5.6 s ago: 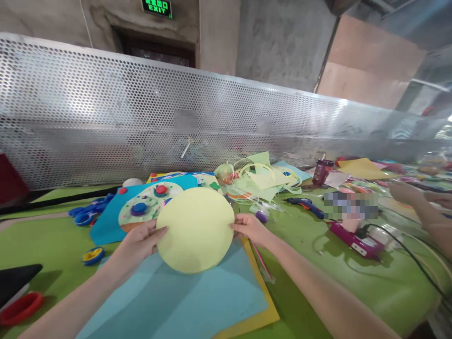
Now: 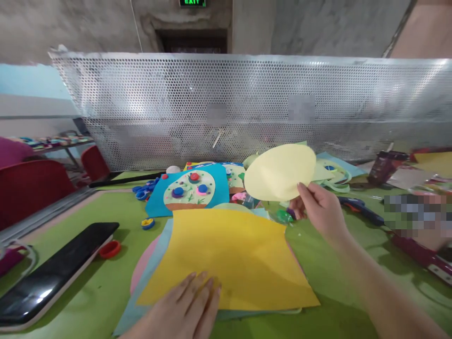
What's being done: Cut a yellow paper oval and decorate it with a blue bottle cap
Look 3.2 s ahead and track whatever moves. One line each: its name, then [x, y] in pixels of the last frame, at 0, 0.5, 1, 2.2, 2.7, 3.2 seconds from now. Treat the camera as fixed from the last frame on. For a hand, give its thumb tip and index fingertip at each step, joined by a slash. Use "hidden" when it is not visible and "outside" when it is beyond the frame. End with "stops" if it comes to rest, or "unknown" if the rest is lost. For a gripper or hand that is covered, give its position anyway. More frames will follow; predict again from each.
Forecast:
pale yellow paper oval: [280, 172] [223, 247] hidden hidden [217, 253] [215, 258]
dark blue hot glue gun: [357, 207] [357, 207] [357, 207] [334, 193] [351, 174] [437, 121]
right hand: [305, 187]/[310, 205] [269, 228]/[274, 238] [272, 211]/[272, 208] [341, 193]/[346, 189] [377, 182]/[385, 176] [446, 142]/[435, 151]

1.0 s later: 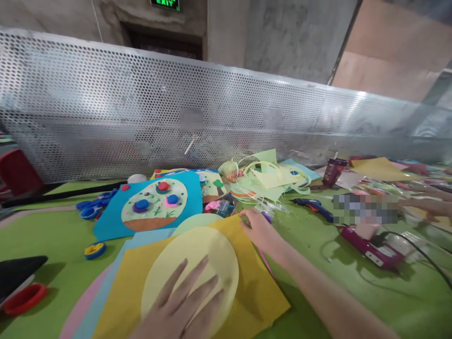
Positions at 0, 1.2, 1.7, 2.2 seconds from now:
dark blue hot glue gun: [313, 206] [300, 198] [313, 181] [367, 139]
right hand: [246, 221]/[246, 217] [306, 197]/[310, 193] [332, 187]/[337, 181] [374, 155]/[368, 162]

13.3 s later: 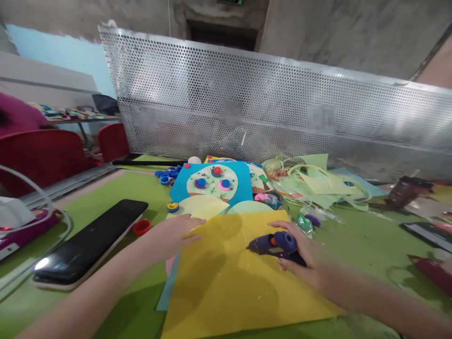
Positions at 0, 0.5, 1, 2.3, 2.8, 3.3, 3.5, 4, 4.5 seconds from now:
pale yellow paper oval: hidden [202, 209] [200, 209] hidden hidden [206, 189] [228, 212] [244, 224] [260, 235]
dark blue hot glue gun: [277, 245] [318, 268] [280, 231] [367, 224] [381, 223] [381, 235] stops
right hand: [292, 257]/[281, 229] [334, 280]/[322, 250] [294, 244]/[288, 218] [381, 231]/[384, 239] [395, 218]/[401, 217] [321, 205]/[311, 212] [289, 201]/[275, 194] [287, 217]/[285, 203] [299, 227]/[294, 228]

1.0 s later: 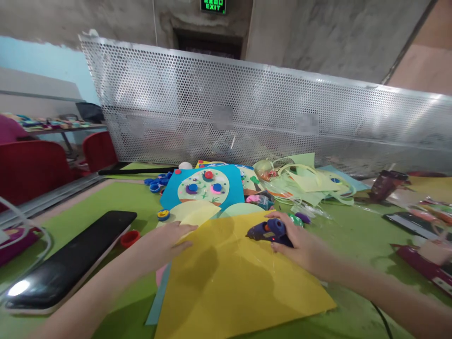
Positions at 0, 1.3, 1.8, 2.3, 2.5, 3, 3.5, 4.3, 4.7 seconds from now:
pale yellow paper oval: [191, 216] hidden hidden [193, 196] [216, 217] [233, 228] [250, 238] [249, 267] [248, 268]
dark blue hot glue gun: [271, 232] [351, 218] [366, 217] [367, 228] stops
right hand: [284, 244]/[278, 219] [363, 225]/[367, 232] [377, 211]/[383, 210] [307, 204]/[299, 211] [274, 202]/[263, 196] [275, 218]/[274, 204] [287, 227]/[284, 228] [290, 245]/[302, 255] [287, 251]/[299, 257]

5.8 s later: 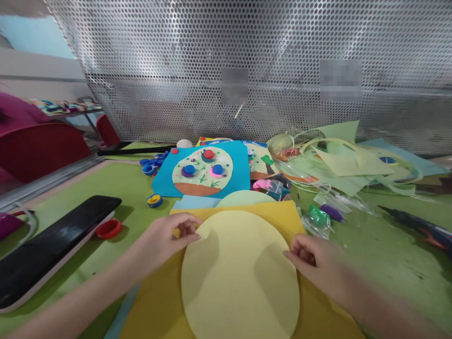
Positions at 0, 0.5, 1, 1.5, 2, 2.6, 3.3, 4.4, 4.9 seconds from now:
pale yellow paper oval: [239, 277] [239, 277] [239, 279] [235, 280] [236, 279] [226, 285] [231, 288] [225, 287] [225, 288]
left hand: [212, 234]/[210, 231] [211, 230]/[208, 228] [208, 230]/[206, 220] [216, 300]/[235, 252] outside/[236, 247] [215, 326]/[228, 241] outside/[243, 244] outside/[242, 240] outside/[240, 237]
right hand: [296, 251]/[310, 264] [295, 251]/[309, 263] [297, 251]/[308, 262] [274, 317]/[259, 269] outside/[247, 275] outside/[226, 329] [268, 335]/[261, 247] [253, 307]/[249, 242] [243, 317]/[245, 242]

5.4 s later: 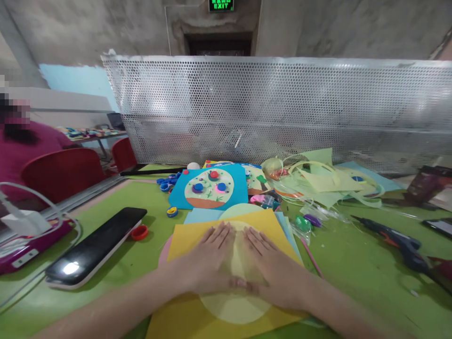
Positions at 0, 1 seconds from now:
left hand: [258, 283]/[241, 229] [213, 208]/[214, 186]
right hand: [249, 283]/[253, 234] [285, 235]/[284, 203]

